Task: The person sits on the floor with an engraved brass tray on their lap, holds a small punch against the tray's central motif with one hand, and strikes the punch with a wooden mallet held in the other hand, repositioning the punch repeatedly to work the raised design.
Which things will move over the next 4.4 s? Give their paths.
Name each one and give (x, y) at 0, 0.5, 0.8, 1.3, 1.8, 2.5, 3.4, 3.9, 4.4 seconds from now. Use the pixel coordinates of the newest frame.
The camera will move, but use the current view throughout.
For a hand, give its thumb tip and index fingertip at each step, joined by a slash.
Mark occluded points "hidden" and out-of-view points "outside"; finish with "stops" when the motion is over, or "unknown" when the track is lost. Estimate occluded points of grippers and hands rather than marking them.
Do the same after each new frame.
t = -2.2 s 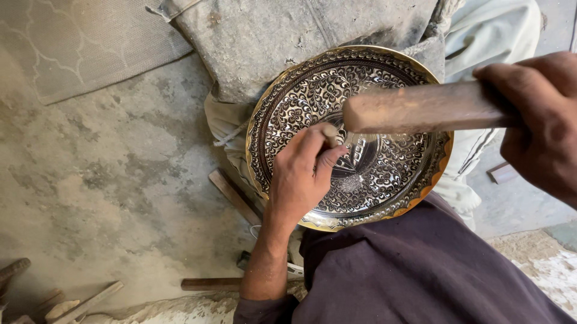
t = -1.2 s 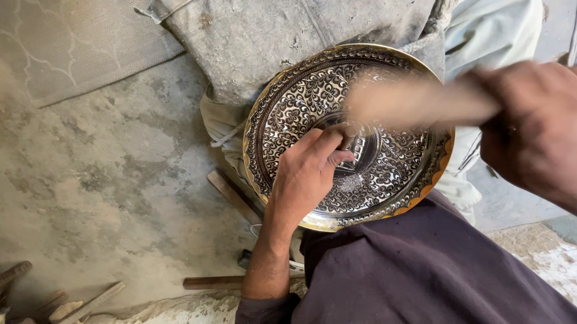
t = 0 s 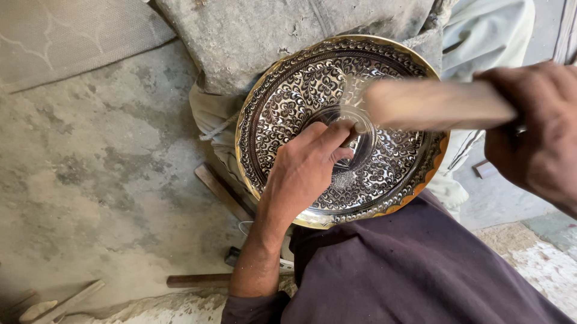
long wooden mallet stick: (455, 104) (427, 100) (456, 98) (432, 113) (514, 52) (435, 101) (487, 68) (486, 73) (431, 99)
small wooden-handled punch: (352, 134) (340, 139) (350, 134) (343, 144) (337, 136) (342, 142) (340, 138) (338, 140) (338, 148)
left hand: (354, 149)/(356, 124) (351, 148)/(342, 121) (353, 150)/(350, 124) (353, 152)/(349, 126) (349, 148)/(339, 128) (352, 151)/(340, 135) (349, 150)/(341, 131) (350, 152)/(342, 136) (352, 155)/(341, 137)
right hand: (488, 115)/(474, 82) (479, 101)/(480, 50) (483, 111)/(489, 66) (493, 114)/(488, 72) (491, 95)/(502, 45) (495, 110)/(465, 67) (497, 108)/(471, 62) (497, 103)/(470, 61) (485, 96)/(459, 47)

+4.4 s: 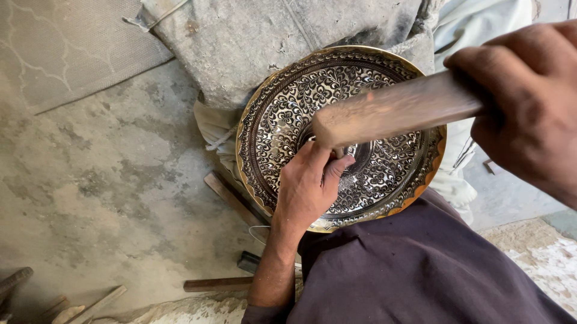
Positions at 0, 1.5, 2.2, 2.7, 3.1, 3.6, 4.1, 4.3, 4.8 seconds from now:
long wooden mallet stick: (424, 102) (490, 87) (494, 83) outside (391, 38) (448, 22) outside outside (421, 30)
small wooden-handled punch: (338, 152) (247, 230) (292, 142) (308, 111) (326, 114) (346, 96) (324, 108) (321, 113) (339, 105)
left hand: (352, 159)/(340, 142) (268, 222)/(249, 217) (312, 144)/(294, 134) (332, 112)/(316, 120) (341, 113)/(325, 110) (357, 111)/(344, 83) (347, 111)/(330, 103) (341, 115)/(324, 112) (351, 111)/(335, 96)
right hand: (478, 96)/(446, 51) (456, 104)/(471, 80) (457, 103)/(470, 86) (512, 39)/outside (466, 5)/outside (520, 7)/outside (520, 17)/outside (512, 9)/outside outside

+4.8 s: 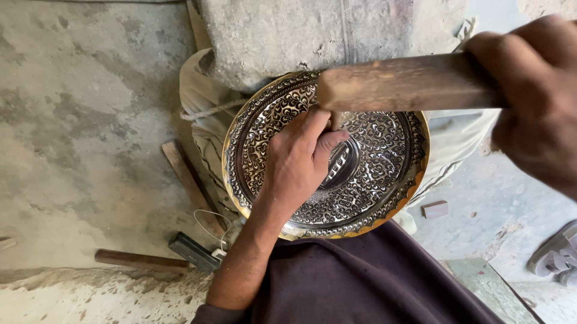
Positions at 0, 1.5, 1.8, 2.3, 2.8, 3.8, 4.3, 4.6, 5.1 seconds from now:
long wooden mallet stick: (433, 82) (445, 94) (452, 93) (426, 82) (455, 105) (463, 117) (379, 111) (336, 131) (440, 94)
small wooden-handled punch: (336, 121) (345, 122) (336, 120) (324, 121) (348, 119) (362, 125) (306, 149) (317, 138) (335, 118)
left hand: (346, 131)/(336, 111) (352, 132)/(349, 105) (350, 129)/(342, 108) (341, 130)/(325, 126) (356, 132)/(351, 106) (359, 129)/(375, 109) (333, 133)/(315, 124) (319, 151)/(312, 144) (349, 128)/(338, 119)
right hand: (505, 79)/(481, 44) (523, 105)/(500, 58) (517, 102)/(495, 65) (516, 94)/(480, 46) (516, 128)/(500, 83) (509, 137)/(518, 103) (476, 115)/(452, 78) (413, 131)/(416, 57) (518, 115)/(492, 81)

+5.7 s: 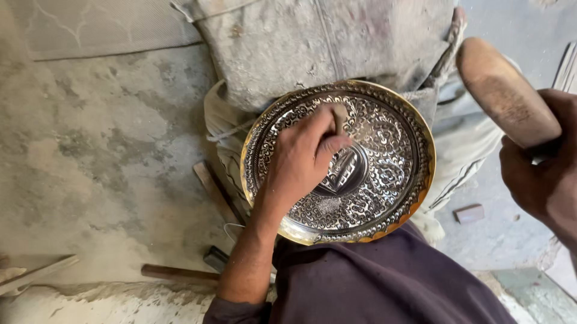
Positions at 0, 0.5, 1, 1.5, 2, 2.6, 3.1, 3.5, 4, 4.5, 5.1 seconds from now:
long wooden mallet stick: (518, 103) (501, 80) (420, 100) (392, 124) (406, 94) (453, 79) (460, 97) (467, 93) (522, 94) (394, 100) (456, 127)
small wooden-handled punch: (340, 120) (355, 123) (315, 150) (314, 148) (314, 146) (340, 126) (353, 125) (360, 123) (286, 143) (299, 139) (351, 130)
left hand: (348, 135)/(346, 116) (350, 138)/(357, 115) (335, 141)/(324, 139) (326, 148)/(319, 148) (333, 146)/(322, 140) (352, 137)/(338, 127) (352, 134)/(355, 121) (354, 136)/(357, 125) (306, 144)/(293, 138) (320, 142)/(307, 145) (343, 133)/(355, 120)
right hand: (512, 140)/(528, 103) (490, 118)/(499, 79) (418, 87)/(401, 58) (348, 139)/(319, 102) (380, 99)/(361, 74) (480, 76)/(449, 54) (487, 100)/(464, 73) (481, 118)/(476, 89) (504, 126)/(541, 86) (431, 113)/(417, 56) (483, 138)/(479, 104)

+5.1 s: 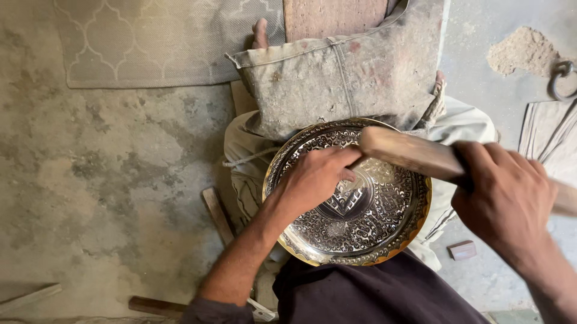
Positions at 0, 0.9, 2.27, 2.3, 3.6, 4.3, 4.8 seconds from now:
long wooden mallet stick: (446, 163) (475, 177) (391, 133) (382, 129) (412, 132) (411, 115) (415, 118)
small wooden-handled punch: (357, 162) (369, 168) (320, 170) (318, 165) (326, 160) stops
left hand: (350, 164)/(361, 153) (349, 168)/(372, 165) (333, 169)/(322, 169) (333, 168)/(322, 170) (337, 166)/(328, 152) stops
right hand: (469, 172)/(464, 144) (450, 195)/(464, 174) (409, 127)/(407, 104) (406, 126)/(403, 101) (435, 131)/(424, 103) (446, 142)/(440, 101) (438, 139)/(435, 98)

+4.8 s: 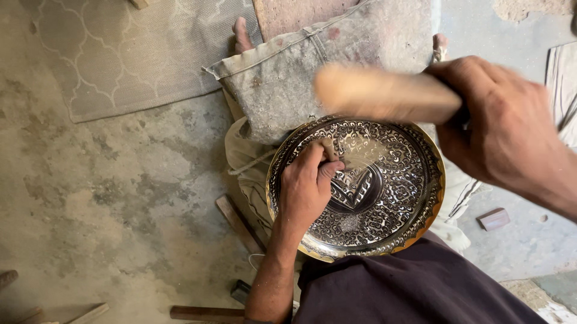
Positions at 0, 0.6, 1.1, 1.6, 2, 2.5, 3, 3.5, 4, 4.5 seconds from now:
long wooden mallet stick: (415, 97) (412, 122) (412, 113) (406, 116) (394, 109) (395, 113) (395, 97) (386, 114) (421, 126) (476, 145)
small wooden-handled punch: (330, 151) (327, 157) (331, 156) (326, 158) (327, 153) (326, 153) (326, 154) (309, 164) (333, 158) (362, 152)
left hand: (340, 159)/(331, 149) (340, 161)/(327, 157) (339, 160)/(330, 150) (339, 162)/(326, 159) (339, 161)/(326, 153) (339, 160)/(325, 148) (339, 161)/(325, 152) (326, 163)/(312, 161) (338, 161)/(330, 149) (340, 158)/(362, 146)
right hand: (443, 116)/(433, 72) (428, 125)/(421, 93) (441, 114)/(424, 82) (425, 116)/(411, 83) (435, 128)/(421, 80) (432, 114)/(416, 81) (429, 117)/(421, 70) (435, 128)/(410, 66) (450, 130)/(437, 96) (457, 176)/(467, 143)

